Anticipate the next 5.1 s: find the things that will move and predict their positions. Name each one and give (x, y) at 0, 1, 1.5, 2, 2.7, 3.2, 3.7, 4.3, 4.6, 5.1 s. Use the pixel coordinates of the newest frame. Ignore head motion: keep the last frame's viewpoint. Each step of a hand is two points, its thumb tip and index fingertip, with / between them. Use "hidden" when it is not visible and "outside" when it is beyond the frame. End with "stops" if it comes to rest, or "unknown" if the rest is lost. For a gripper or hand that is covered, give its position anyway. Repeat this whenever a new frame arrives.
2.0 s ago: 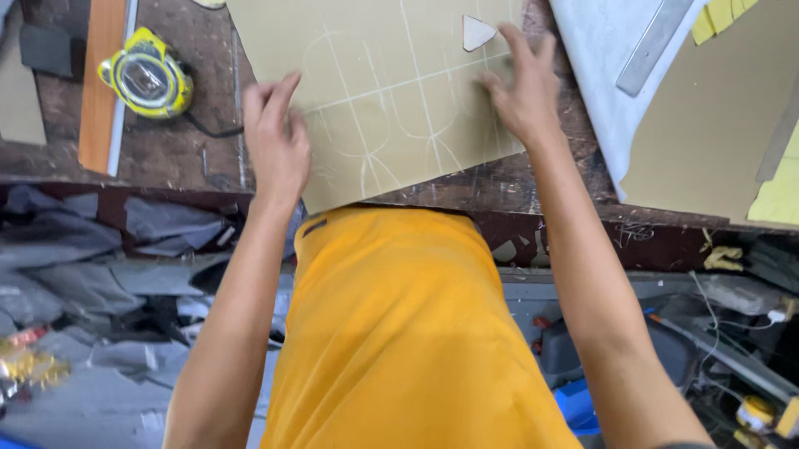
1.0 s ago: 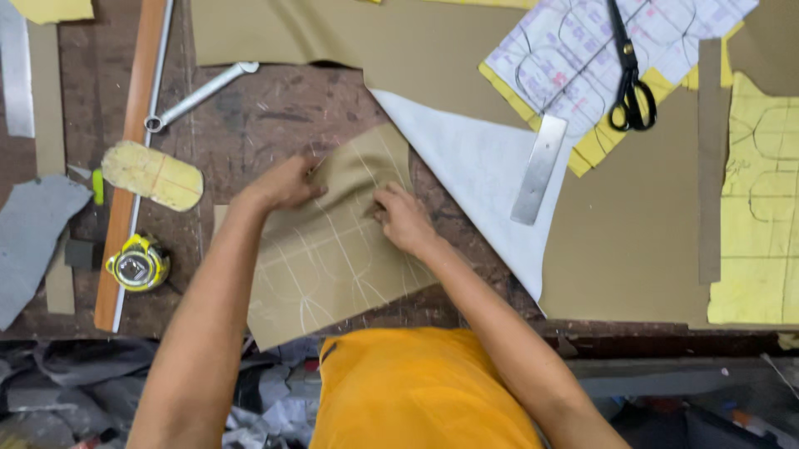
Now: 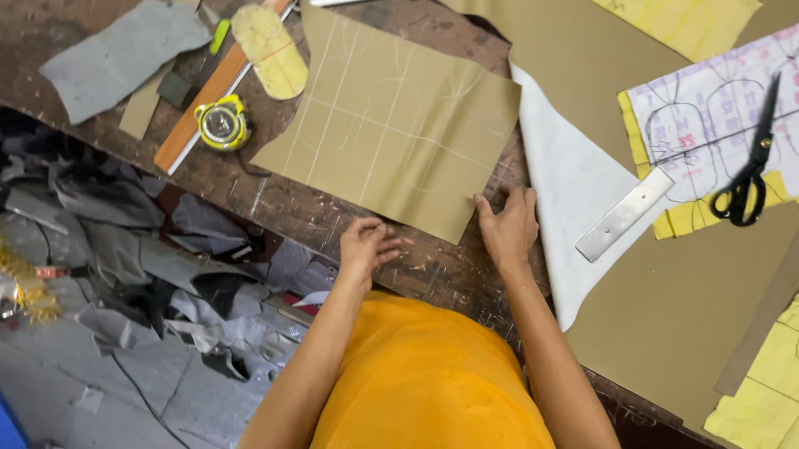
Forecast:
tan fabric piece with chalk lines: (393, 127) (389, 166) stops
small white triangular template: (533, 247) (498, 243) (428, 237) (331, 222) (298, 206) stops
left hand: (379, 224)/(378, 220) (325, 225)/(329, 200) (342, 184)/(355, 165) (286, 206)/(290, 179) (277, 204)/(286, 195) (284, 207)/(291, 189) (286, 205)/(291, 186) (291, 211)/(298, 196) (288, 202)/(291, 189) (273, 198)/(273, 179)
right hand: (479, 199)/(503, 193) (487, 246)/(503, 231) (432, 240)/(440, 233) (343, 222)/(346, 217) (311, 211)/(312, 203) (311, 217)/(313, 201) stops

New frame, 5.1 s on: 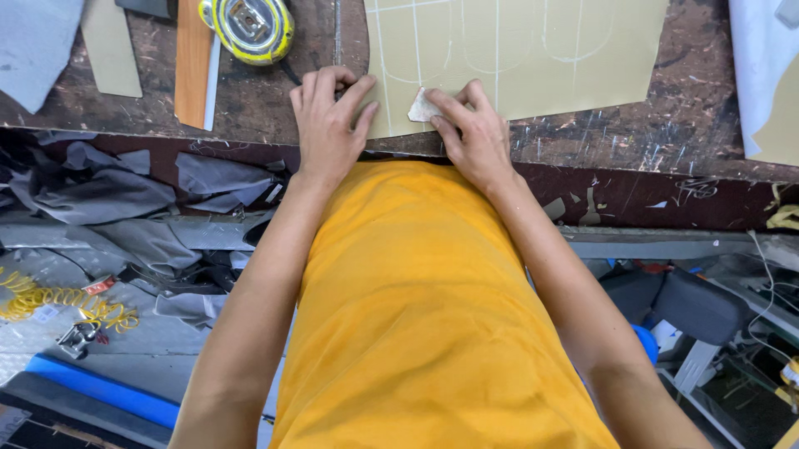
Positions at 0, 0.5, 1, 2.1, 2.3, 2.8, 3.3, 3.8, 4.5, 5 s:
thin white chalk stick: hidden hidden (472, 107) (483, 105) (481, 106) (470, 119) hidden hidden (469, 124) hidden
left hand: (375, 108)/(371, 79) (381, 112)/(368, 55) (402, 114)/(411, 93) (400, 104)/(397, 104) (401, 109)/(398, 117) (370, 97)/(368, 80) (400, 118)/(410, 87) (406, 117)/(415, 88) (405, 122)/(414, 89) (400, 116)/(409, 81)
right hand: (437, 118)/(431, 93) (478, 99)/(469, 97) (457, 109)/(451, 96) (459, 101)/(453, 93) (456, 103)/(452, 91) (447, 117)/(445, 88) (429, 127)/(433, 105) (432, 123)/(435, 104) (443, 118)/(444, 95) (436, 118)/(435, 95)

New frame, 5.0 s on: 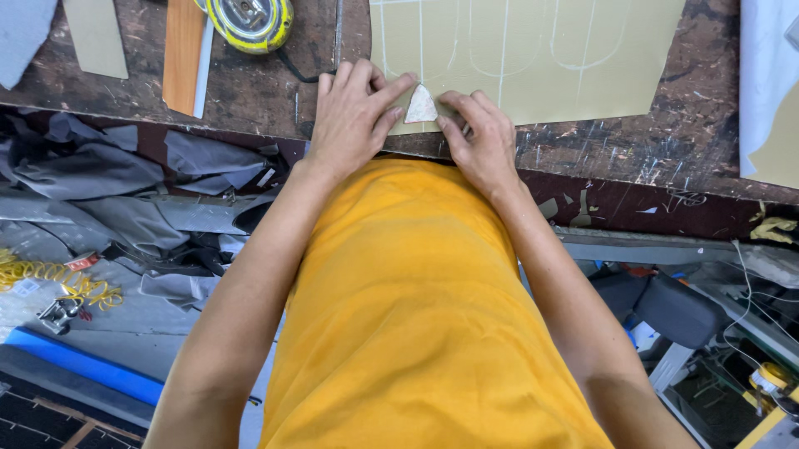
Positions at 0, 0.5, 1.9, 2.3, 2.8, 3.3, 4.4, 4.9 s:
small white triangular template: (421, 106) (439, 111) (423, 106) (424, 108) (416, 110) (419, 113) (425, 107) (426, 106)
left hand: (400, 116)/(412, 81) (394, 110)/(407, 75) (406, 123)/(411, 101) (410, 126)/(408, 91) (411, 119)/(405, 97) (404, 133)/(399, 121) (412, 118)/(420, 91) (415, 118)/(423, 88)
right hand: (438, 120)/(438, 96) (430, 123)/(452, 95) (436, 124)/(434, 97) (441, 118)/(431, 85) (449, 119)/(456, 84) (427, 139)/(437, 112) (438, 118)/(440, 99) (439, 118)/(440, 100)

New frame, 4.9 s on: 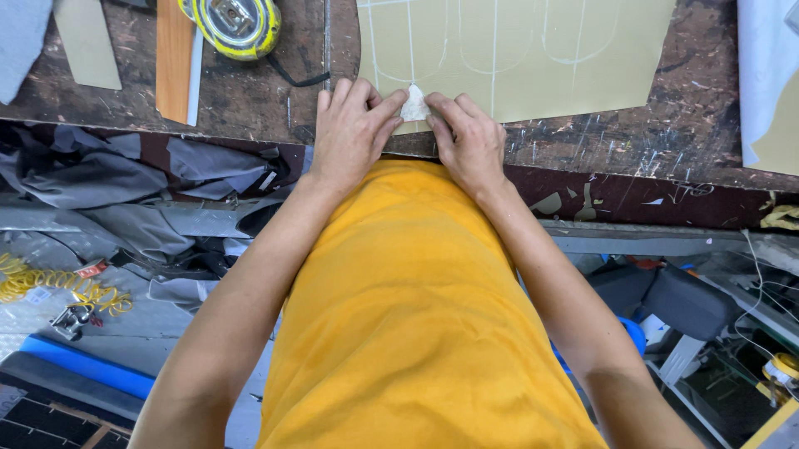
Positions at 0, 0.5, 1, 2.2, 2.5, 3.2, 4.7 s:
thin white chalk stick: hidden hidden hidden (461, 94) (431, 81) hidden hidden
right hand: (429, 118)/(428, 100) (429, 118)/(427, 99) (431, 119)/(426, 96) (446, 95)/(442, 91) (439, 87)/(427, 74) (436, 98)/(435, 98) (464, 95)/(451, 85)

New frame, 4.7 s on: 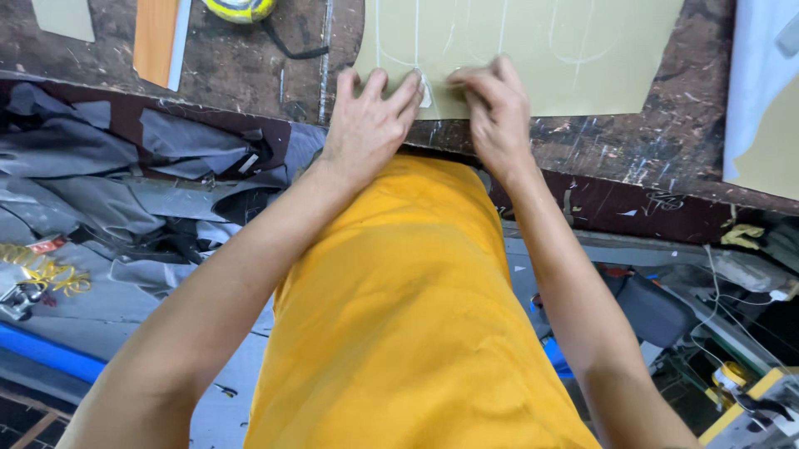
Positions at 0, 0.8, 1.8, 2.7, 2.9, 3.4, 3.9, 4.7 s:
small white triangular template: (423, 94) hidden (407, 106) (413, 105) (412, 103) (411, 101) stops
thin white chalk stick: hidden (419, 60) (412, 68) (415, 70) (415, 67) (414, 69) (396, 102) (411, 77)
left hand: (403, 117)/(418, 85) (446, 134)/(420, 114) (443, 156)/(420, 119) (446, 155)/(424, 117) (447, 156)/(424, 117) (454, 142)/(417, 109) (447, 146)/(417, 117) (443, 144)/(410, 100)
right hand: (468, 86)/(456, 73) (438, 85)/(413, 73) (427, 102)/(405, 84) (430, 93)/(407, 84) (429, 91)/(406, 82) (427, 98)/(408, 84) (409, 92)/(394, 94) (420, 68)/(410, 70)

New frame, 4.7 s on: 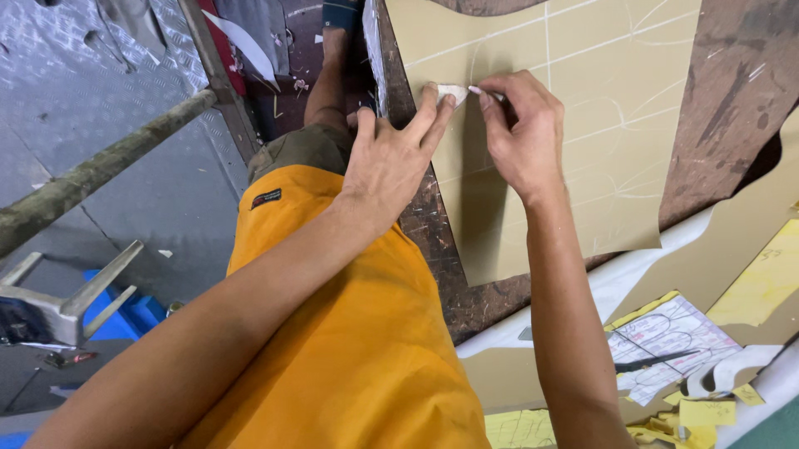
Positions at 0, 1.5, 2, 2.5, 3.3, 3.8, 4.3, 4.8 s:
small white triangular template: (451, 94) (446, 90) (439, 93) (432, 95) (444, 100) (445, 97) stops
thin white chalk stick: (477, 90) (463, 82) (443, 81) (443, 81) (495, 85) stops
left hand: (408, 150)/(446, 95) (409, 151)/(449, 92) (411, 153)/(433, 105) (414, 155)/(430, 113) (419, 156)/(429, 100) (420, 155)/(431, 99) (417, 161)/(441, 109) (424, 171)/(442, 117)
right hand: (488, 97)/(485, 86) (474, 91)/(470, 82) (456, 87)/(449, 78) (456, 83)/(449, 74) (460, 109)/(479, 84) (462, 106)/(478, 84) (461, 113)/(475, 85) (462, 113)/(474, 87)

